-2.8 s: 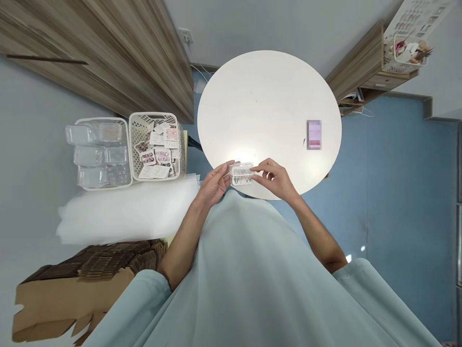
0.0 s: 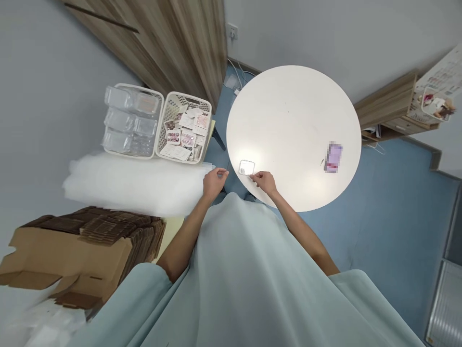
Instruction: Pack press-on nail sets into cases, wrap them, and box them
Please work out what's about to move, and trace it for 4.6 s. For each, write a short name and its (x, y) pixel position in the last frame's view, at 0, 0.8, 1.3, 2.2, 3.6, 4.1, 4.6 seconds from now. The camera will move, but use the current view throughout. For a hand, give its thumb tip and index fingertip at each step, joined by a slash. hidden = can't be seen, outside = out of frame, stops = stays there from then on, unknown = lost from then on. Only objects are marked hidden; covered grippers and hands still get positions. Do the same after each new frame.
clear plastic case of press-on nails: (247, 168) (231, 171) (231, 171) hidden (247, 164) (251, 169) (259, 174)
white foam wrapping sheet: hidden (128, 183) (124, 186) (242, 169) (283, 164) (281, 167) (286, 172)
left hand: (227, 172)/(227, 173) (173, 193)/(166, 187) (161, 193)/(169, 192) (237, 185)/(240, 181) (259, 165)/(256, 159) (257, 175)/(259, 164) (259, 182)/(268, 173)
right hand: (250, 175)/(254, 182) (182, 182)/(195, 184) (176, 183)/(183, 185) (265, 167)/(262, 155) (298, 178)/(302, 184) (299, 178)/(301, 178) (301, 187)/(303, 184)

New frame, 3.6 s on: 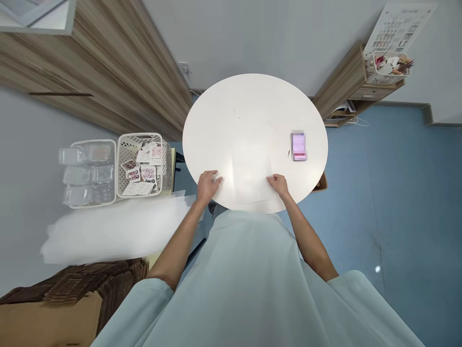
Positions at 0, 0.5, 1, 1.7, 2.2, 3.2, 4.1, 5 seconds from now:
clear plastic case of press-on nails: (217, 179) (224, 182) (234, 185) (254, 184) (250, 186) (253, 188) hidden hidden
white foam wrapping sheet: (247, 169) (250, 172) (257, 175) (262, 172) (258, 171) (251, 176) stops
left hand: (221, 178)/(219, 172) (224, 188)/(224, 176) (229, 194)/(237, 181) (250, 193)/(255, 180) (251, 195)/(252, 179) (246, 189)/(246, 190) (256, 203)/(259, 186) (250, 192)/(251, 184)
right hand: (267, 177)/(273, 182) (270, 177)/(274, 176) (276, 185)/(279, 182) (281, 188)/(280, 189) (257, 191)/(256, 193) (260, 184)/(262, 184) (257, 185)/(260, 193) (261, 189)/(257, 184)

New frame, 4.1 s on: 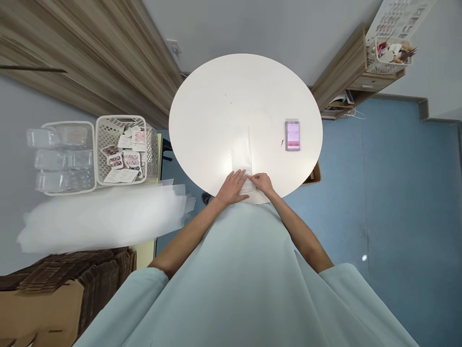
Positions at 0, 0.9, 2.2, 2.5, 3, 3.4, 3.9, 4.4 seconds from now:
left hand: (247, 194)/(250, 176) (240, 182)/(241, 174) (239, 175)/(242, 164) (244, 192)/(242, 177) (237, 174)/(234, 173) (236, 170)/(238, 157) (242, 186)/(243, 173) (239, 175)/(235, 177)
right hand: (248, 176)/(251, 184) (252, 180)/(248, 174) (245, 178)/(243, 165) (245, 190)/(244, 178) (246, 170)/(249, 175) (246, 168)/(243, 162) (244, 184)/(240, 176) (246, 173)/(246, 167)

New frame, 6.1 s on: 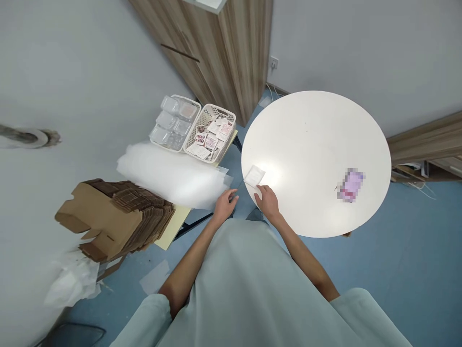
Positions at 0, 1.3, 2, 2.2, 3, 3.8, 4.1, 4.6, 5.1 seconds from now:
brown cardboard mailer box: hidden (115, 238) (107, 236) (74, 244) (186, 191) (300, 189) stops
left hand: (237, 195)/(239, 190) (123, 232)/(135, 228) (101, 237)/(116, 231) (42, 255)/(58, 240) (189, 220)/(201, 224) (291, 207)/(300, 207) (280, 207)/(287, 192) (276, 203)/(281, 192) (278, 198)/(280, 187)
right hand: (257, 193)/(256, 185) (130, 228)/(128, 230) (151, 230)/(151, 228) (143, 235)/(142, 233) (228, 212)/(241, 214) (318, 207)/(319, 212) (322, 205)/(326, 201) (304, 189)/(319, 176) (293, 209)/(311, 185)

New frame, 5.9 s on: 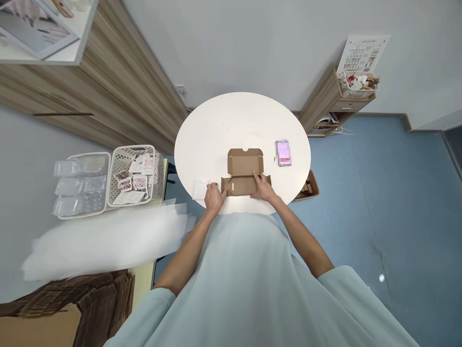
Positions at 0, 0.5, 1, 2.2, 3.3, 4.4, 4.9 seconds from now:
white foam wrapping sheet: (201, 190) (201, 190) (201, 190) (201, 190) (201, 190) (209, 188) (241, 190)
left hand: (224, 190)/(219, 185) (235, 190)/(232, 190) (232, 189)/(231, 190) (232, 188)/(232, 188) (234, 190)/(233, 190) (207, 193)/(203, 187) (236, 191)/(237, 181)
right hand: (251, 197)/(252, 172) (251, 197)/(253, 172) (251, 198)/(253, 172) (258, 184)/(260, 186) (262, 186)/(262, 187) (263, 190)/(264, 194) (247, 192)/(250, 179)

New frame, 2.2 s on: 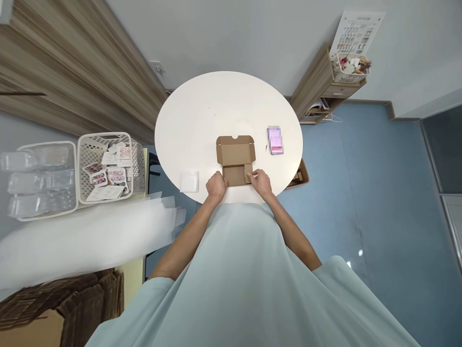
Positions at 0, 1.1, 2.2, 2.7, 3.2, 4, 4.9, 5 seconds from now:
white foam wrapping sheet: (189, 181) (189, 181) (197, 180) (232, 181) (238, 178) (237, 175) (235, 167) (235, 167)
left hand: (223, 179)/(222, 179) (224, 181)/(223, 181) (195, 185)/(190, 179) (227, 182)/(228, 172) (233, 179)/(229, 177) (231, 181)/(233, 176) (222, 154)/(216, 143) (223, 153)/(216, 141)
right hand: (250, 174)/(252, 176) (254, 176)/(253, 177) (255, 180)/(256, 184) (238, 183)/(241, 169) (245, 178)/(244, 177) (244, 179)/(244, 180) (250, 151)/(257, 144) (250, 150)/(257, 142)

